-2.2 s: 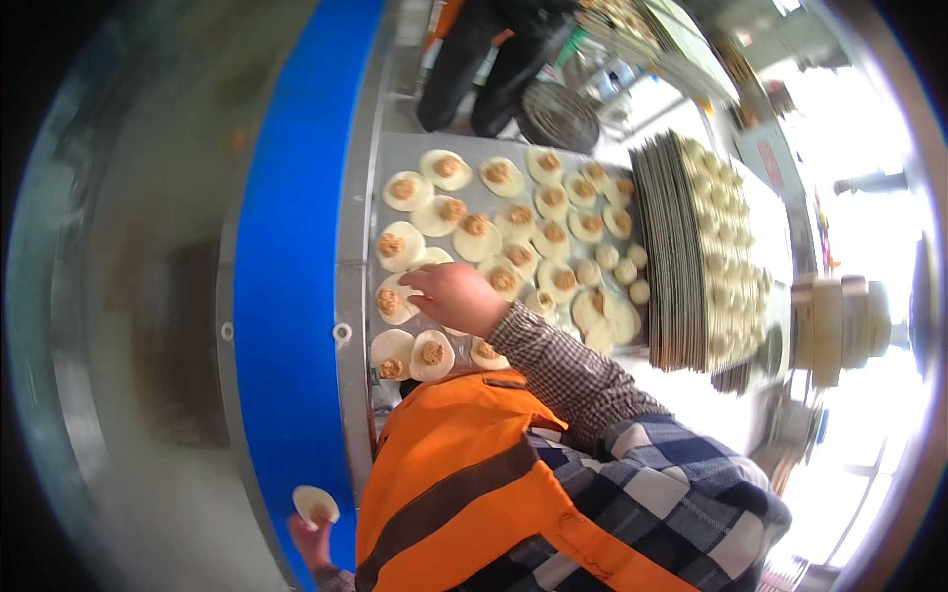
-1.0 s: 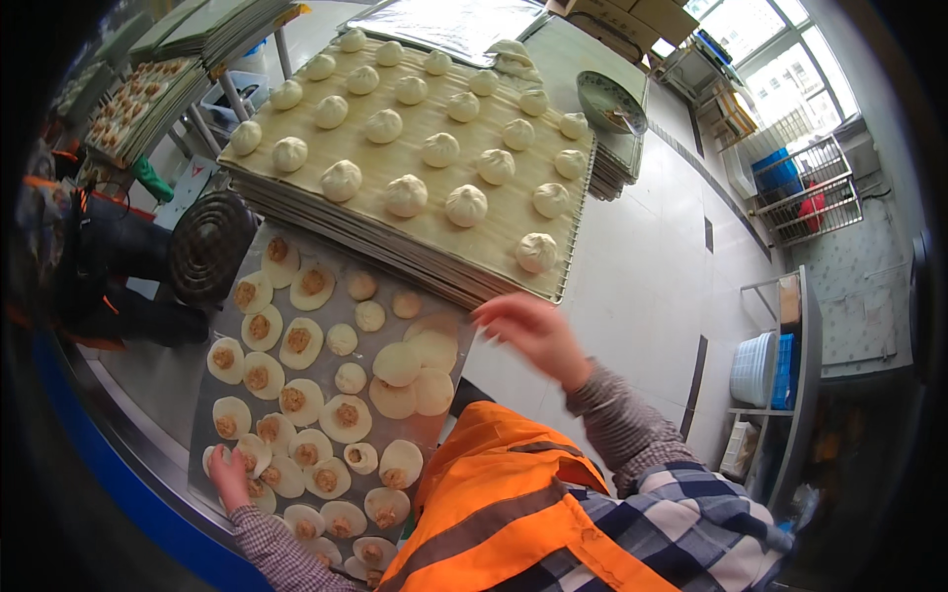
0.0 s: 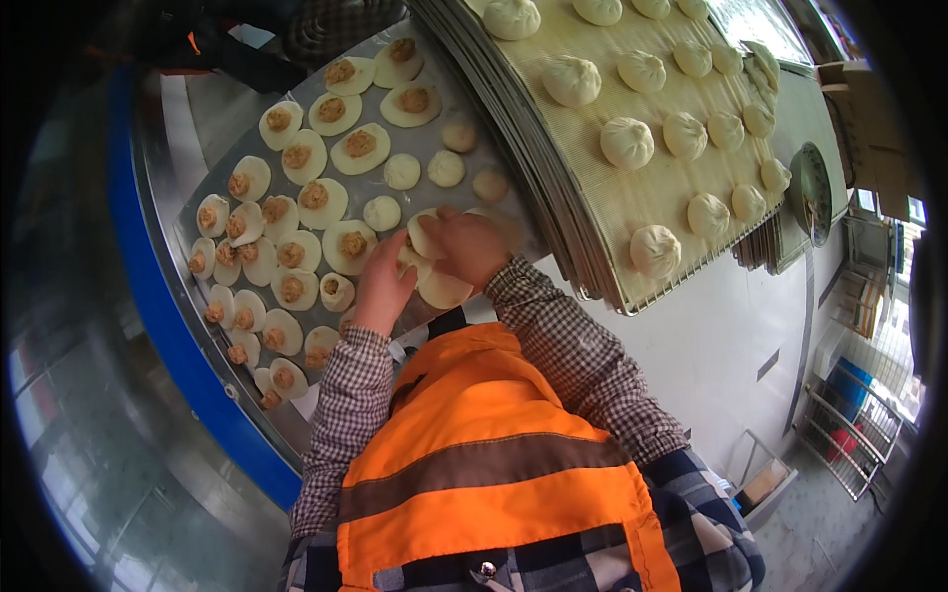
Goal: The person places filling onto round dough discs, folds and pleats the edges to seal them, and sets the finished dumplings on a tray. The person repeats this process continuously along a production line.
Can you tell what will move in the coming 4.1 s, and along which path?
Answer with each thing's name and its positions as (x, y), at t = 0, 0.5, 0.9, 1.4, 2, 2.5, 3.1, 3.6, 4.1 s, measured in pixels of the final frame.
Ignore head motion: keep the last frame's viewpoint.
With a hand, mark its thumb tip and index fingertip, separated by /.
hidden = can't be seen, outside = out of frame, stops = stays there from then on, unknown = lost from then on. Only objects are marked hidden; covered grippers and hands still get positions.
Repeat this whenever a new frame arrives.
dough wrapper / pleated dumpling: (427, 234) (470, 219) (417, 253) (420, 259) (390, 276) (379, 292) (358, 309) (382, 314) (439, 307)
left hand: (414, 268)/(404, 235) (428, 247)/(419, 230) (411, 253)/(395, 235) (431, 270)/(408, 244) (383, 273)/(391, 246) (387, 289)/(391, 257) (357, 311)/(366, 272) (388, 310)/(398, 287) (432, 310)/(445, 286)
right hand: (436, 250)/(433, 226) (494, 232)/(494, 220) (458, 257)/(456, 242) (434, 247)/(435, 237) (404, 253)/(408, 249) (392, 276)/(392, 265) (382, 301)/(380, 286) (400, 310)/(405, 297) (450, 311)/(451, 288)

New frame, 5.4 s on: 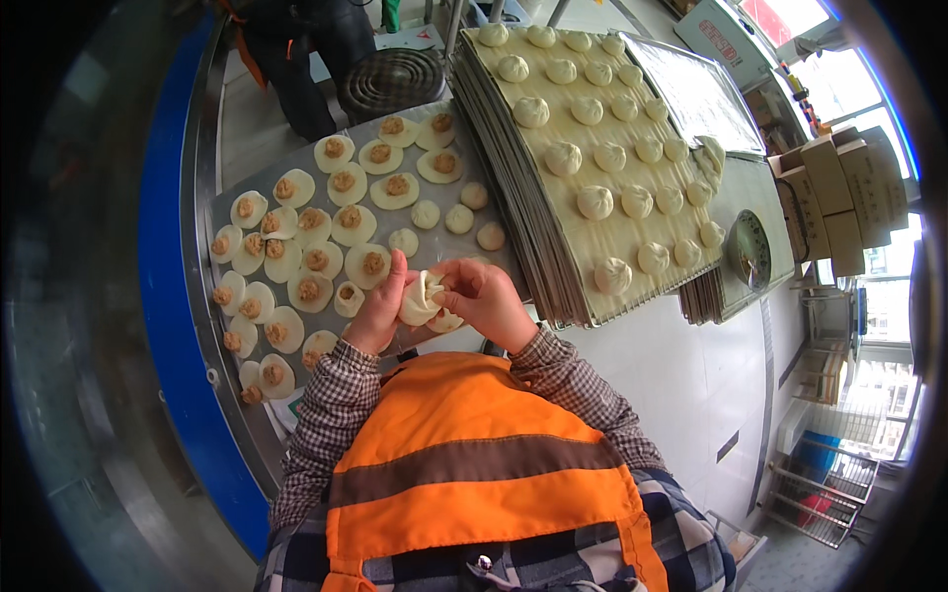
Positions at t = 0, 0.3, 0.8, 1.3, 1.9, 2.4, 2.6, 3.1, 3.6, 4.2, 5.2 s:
dough wrapper / pleated dumpling: (421, 299) (421, 298) (426, 297) (426, 310) (448, 325) (540, 322) (491, 336) (452, 250) stops
filled dough wrapper / pleated dumpling: (369, 265) (369, 265) (369, 265) (369, 265) (369, 265) (369, 265) (369, 265) (369, 265) (385, 275) (348, 266) (283, 289)
left hand: (396, 256)/(435, 286) (398, 260)/(433, 279) (411, 289)/(435, 272) (426, 272)/(436, 286) (431, 259)/(471, 293) (512, 262)/(547, 286) (447, 291)/(479, 286) (355, 278)/(348, 264) (383, 287)/(388, 265) (360, 262)/(365, 245) (282, 285)/(291, 260)
right hand: (437, 298)/(442, 285) (437, 301)/(440, 287) (446, 303)/(450, 285) (438, 314)/(442, 301) (462, 348)/(469, 331) (548, 359)/(556, 300) (503, 357)/(491, 314) (450, 261)/(454, 233) (421, 277)/(421, 258) (363, 245)/(360, 234) (303, 273)/(308, 262)

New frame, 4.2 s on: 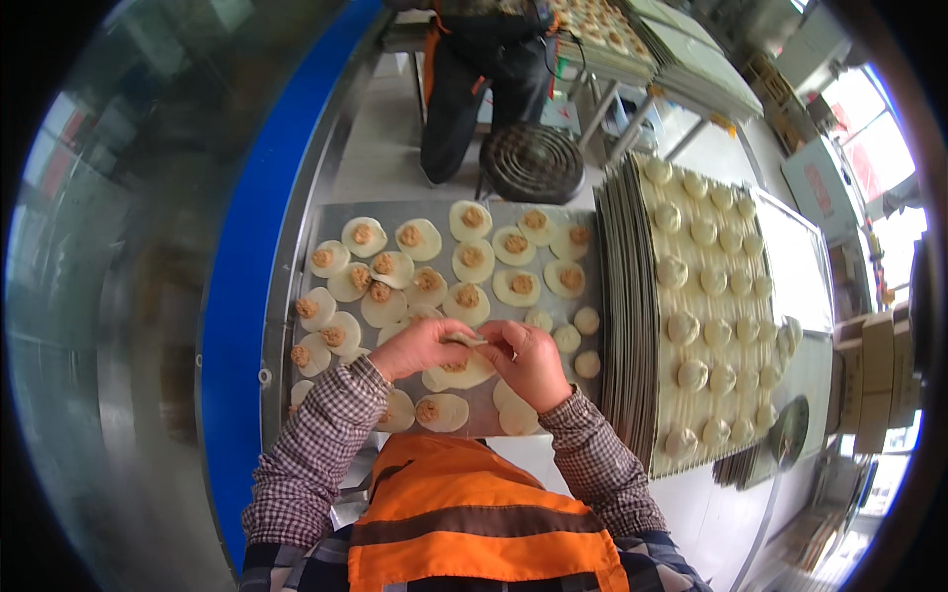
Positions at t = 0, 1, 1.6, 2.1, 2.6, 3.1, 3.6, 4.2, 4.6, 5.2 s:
filled dough wrapper / pleated dumpling: (461, 360) (386, 353) (365, 347) (353, 353) (367, 374) (383, 381) (394, 392) (397, 376) (402, 381) (402, 385)
left hand: (472, 358)/(478, 340) (388, 351)/(403, 328) (373, 346)/(389, 322) (359, 343)/(376, 327) (375, 373)/(395, 363) (390, 372)/(415, 366) (410, 377)/(424, 377) (384, 333)/(413, 367) (382, 346)/(411, 365) (396, 361)/(412, 367)
right hand: (485, 350)/(485, 338) (413, 347)/(421, 337) (386, 339)/(391, 325) (378, 352)/(382, 342) (392, 376)/(395, 362) (412, 382)/(415, 379) (414, 392)/(417, 384) stops

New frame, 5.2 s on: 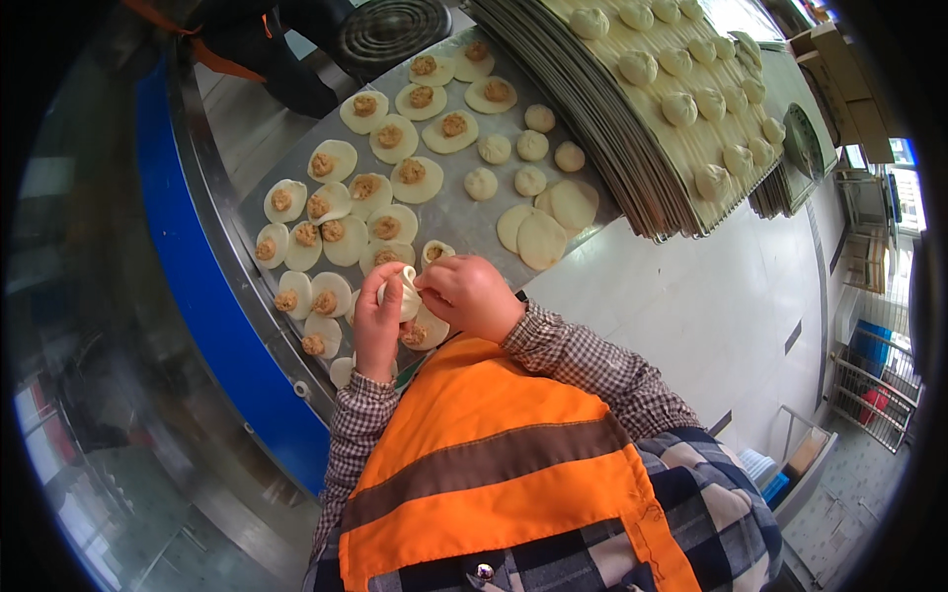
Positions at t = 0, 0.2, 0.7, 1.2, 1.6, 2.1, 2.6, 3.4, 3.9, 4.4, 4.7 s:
filled dough wrapper / pleated dumpling: (403, 295) (411, 298) (412, 294) (423, 299) (461, 301) (471, 223) stops
small cupped dumpling: (437, 255) (437, 255) (437, 255) (437, 255) (437, 255) (437, 255) (443, 266) (397, 269) (397, 281) (385, 294) (390, 301)
left hand: (380, 276)/(403, 271) (381, 266)/(413, 274) (378, 269)/(407, 266) (394, 259)/(426, 278) (442, 265)/(470, 271) (424, 261)/(414, 253) (442, 268)/(431, 258) (381, 254)/(406, 239) (387, 246)/(418, 267) (365, 267)/(407, 271) (373, 265)/(410, 261)
right hand: (424, 294)/(420, 276) (427, 298)/(426, 282) (434, 300)/(433, 286) (434, 311)/(431, 294) (469, 322)/(465, 297) (476, 243)/(461, 215) (463, 265)/(463, 240) (425, 262)/(423, 250) (425, 277)/(423, 260) (415, 294)/(411, 277) (424, 292)/(421, 279)

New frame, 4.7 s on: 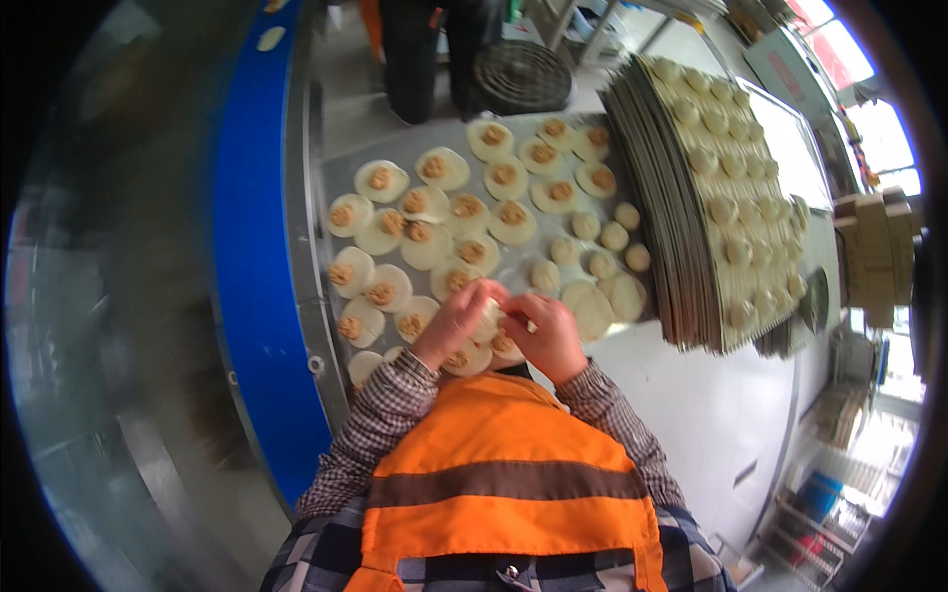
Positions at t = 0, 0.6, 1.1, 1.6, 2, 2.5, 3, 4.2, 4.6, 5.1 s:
small cupped dumpling: (487, 318) (489, 316) (512, 335) (510, 285) hidden hidden hidden (512, 275) stops
oval dough wrapper: (271, 38) (271, 38) (271, 38) (271, 38) (271, 38) (227, 340) (215, 338) (439, 348) (433, 358) (266, 447)
dough disc with filling: (275, 4) (275, 4) (275, 4) (275, 4) (275, 4) (275, 4) (191, 313) (480, 304) hidden hidden
plain dough disc: hidden hidden hidden hidden hidden (137, 165) (137, 165) (137, 165) (137, 165) (241, 354)
left hand: (481, 280)/(498, 291) (478, 278)/(495, 301) (499, 296)/(523, 320) (467, 265)/(489, 262) (254, 294)/(248, 299) (278, 348)/(277, 344) (273, 332)/(254, 329) (421, 346)/(435, 331) (441, 353)/(438, 330) (326, 441)/(326, 424)
right hand: (505, 323)/(508, 311) (503, 327)/(505, 313) (521, 347)/(522, 332) (512, 304)/(502, 271) (480, 272)/(472, 245) (260, 222)/(242, 218) (254, 307)/(244, 285) (491, 313)/(493, 290) (453, 335)/(455, 325) (267, 333)/(272, 313)

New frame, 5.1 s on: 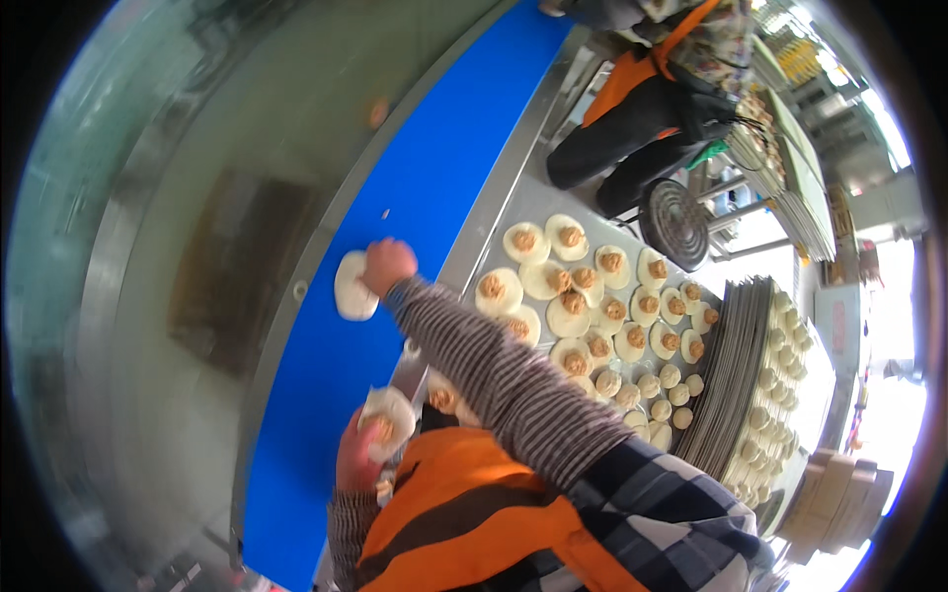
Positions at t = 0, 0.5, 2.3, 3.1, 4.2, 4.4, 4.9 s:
oval dough wrapper: (387, 422) (418, 400) (562, 399) (553, 398) (570, 406) stops
plain dough disc: (355, 286) (441, 331) (644, 441) stops
left hand: (379, 425)/(384, 407) (398, 403)/(395, 374) (567, 396)/(567, 382) (555, 395)/(559, 374) (564, 397)/(568, 381) stops
right hand: (360, 275)/(377, 261) (420, 320)/(411, 305) (581, 401)/(582, 390) (568, 392)/(571, 382) (583, 406)/(590, 392) stops

